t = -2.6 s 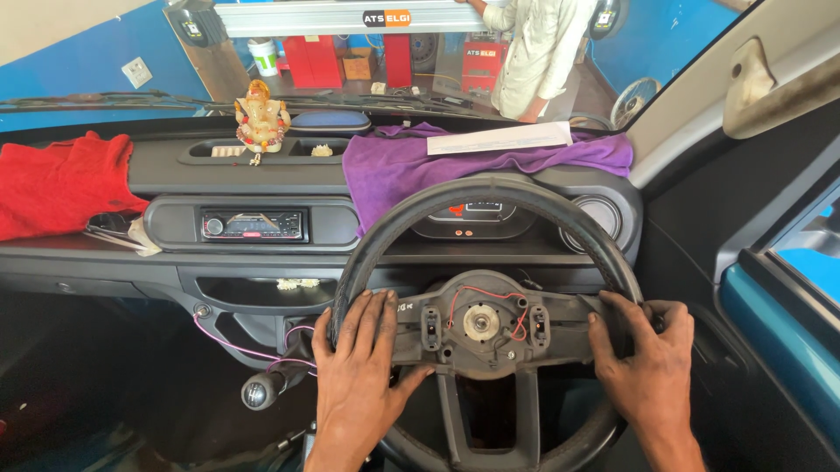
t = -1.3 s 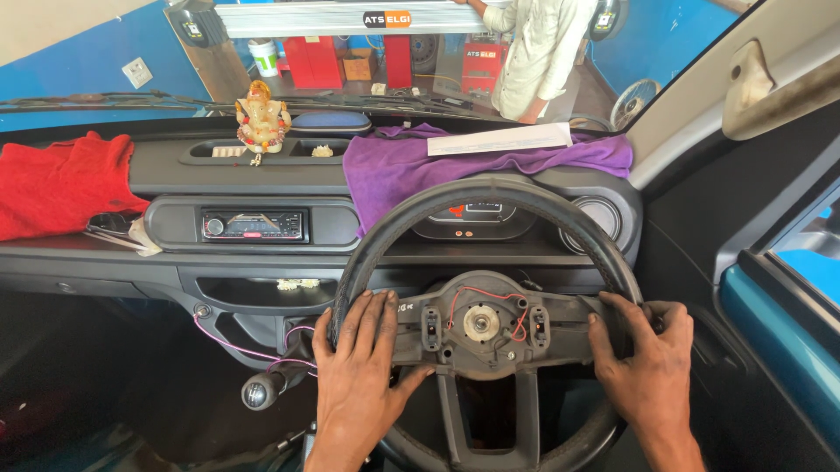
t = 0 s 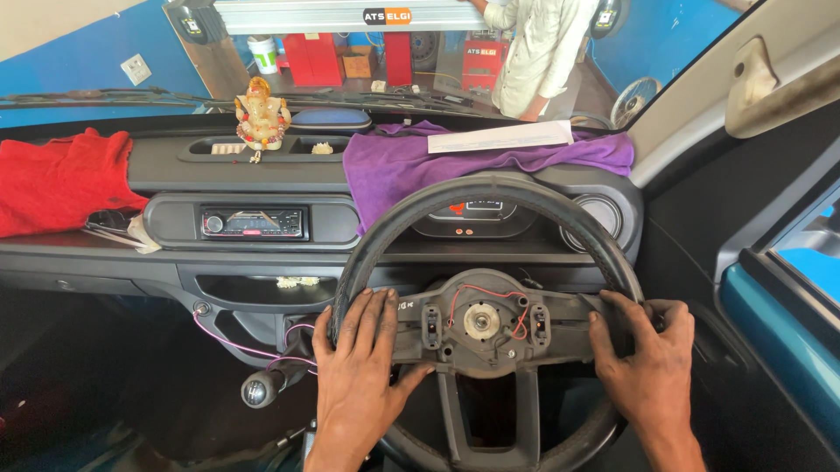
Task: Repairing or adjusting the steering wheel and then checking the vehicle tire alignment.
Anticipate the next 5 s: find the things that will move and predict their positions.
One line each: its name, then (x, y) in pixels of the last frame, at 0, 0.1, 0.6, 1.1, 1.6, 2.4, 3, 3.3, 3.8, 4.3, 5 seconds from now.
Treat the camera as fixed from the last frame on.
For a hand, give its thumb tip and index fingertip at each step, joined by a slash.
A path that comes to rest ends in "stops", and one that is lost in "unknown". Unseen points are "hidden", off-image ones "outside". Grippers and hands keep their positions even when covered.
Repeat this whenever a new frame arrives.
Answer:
right hand: (590, 323)/(606, 296) (591, 323)/(607, 297) (592, 325)/(607, 298) (593, 325)/(608, 299) (594, 327)/(609, 299) (595, 326)/(609, 299) (596, 327)/(610, 298) (595, 326)/(609, 297) (599, 398)/(596, 379) (544, 417)/(533, 407) (545, 406)/(535, 400)

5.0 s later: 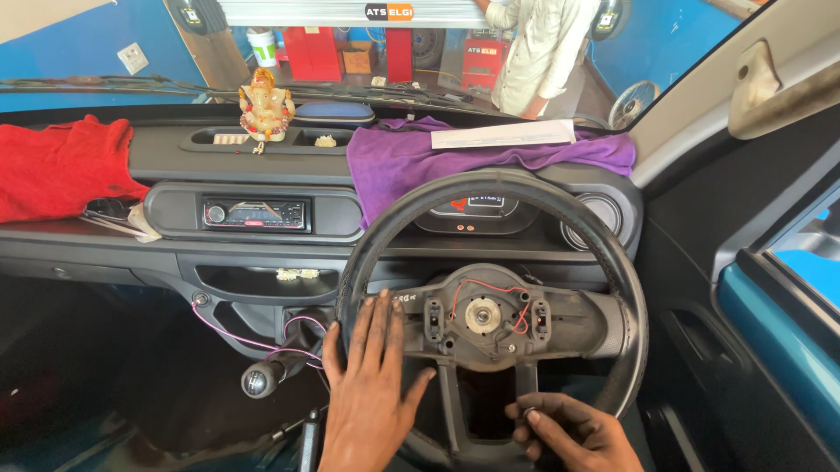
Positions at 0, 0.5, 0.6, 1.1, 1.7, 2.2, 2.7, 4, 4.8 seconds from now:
black steering wheel: (484, 317) (486, 308) (486, 308) (486, 308) (486, 308) (486, 308) (473, 297) (468, 294) (473, 289)
metal hex nut: (530, 414) (517, 411) (517, 413) (552, 417) (506, 390) (494, 338) (482, 287) (487, 286) (482, 293)
small metal washer: hidden (506, 411) (508, 413) (487, 404) (501, 391) hidden hidden hidden hidden
left hand: (431, 374)/(391, 308) (500, 422)/(498, 401) (503, 422)/(501, 405) (481, 410)/(479, 404) (501, 399)/(506, 399) (429, 338)/(412, 314) (416, 330)/(361, 272) (411, 327)/(362, 271) (410, 336)/(357, 282)
right hand: (534, 410)/(524, 405) (520, 415)/(518, 384) (521, 416)/(526, 389) (547, 421)/(533, 398) (513, 420)/(505, 385) (517, 348)/(505, 317) (507, 315)/(480, 291) (491, 315)/(492, 275) (478, 309)/(484, 286)

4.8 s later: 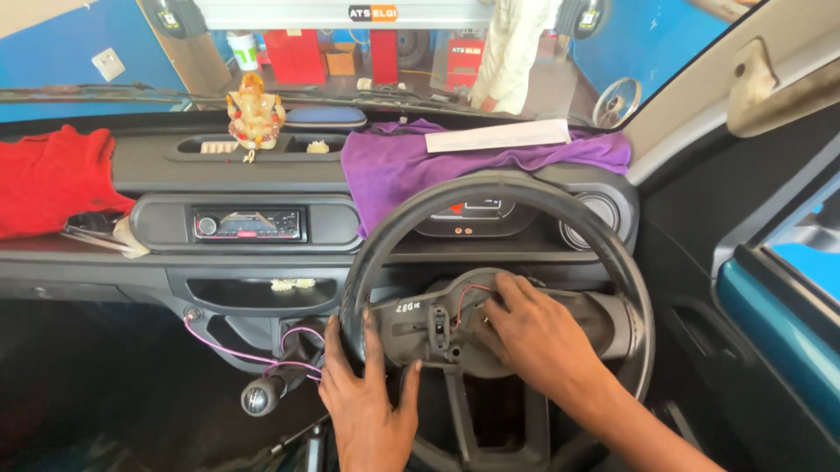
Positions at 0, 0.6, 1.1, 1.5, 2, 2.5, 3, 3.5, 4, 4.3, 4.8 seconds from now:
black steering wheel: (490, 323) (494, 320) (492, 317) (488, 328) (490, 322) (471, 312) (462, 299) stops
metal hex nut: (488, 320) (495, 321) (493, 319) (490, 317) (486, 315) (481, 312) (477, 303) (479, 300) (479, 296) (477, 295) (474, 292)
left hand: (417, 364)/(363, 312) (421, 361)/(372, 308) (421, 362)/(371, 309) (415, 370)/(369, 308) (415, 364)/(366, 309) (407, 351)/(358, 298) (404, 341)/(355, 288) (405, 338)/(358, 287) (407, 337)/(360, 284) (403, 335)/(346, 285) (375, 330)/(330, 310)
right hand: (485, 335)/(490, 312) (491, 339)/(505, 313) (502, 340)/(495, 306) (499, 353)/(489, 311) (502, 343)/(494, 305) (491, 334)/(484, 300) (483, 320)/(479, 289) (479, 314)/(483, 286) (477, 311)/(486, 292) (485, 308)/(483, 286) (469, 299)/(487, 275)

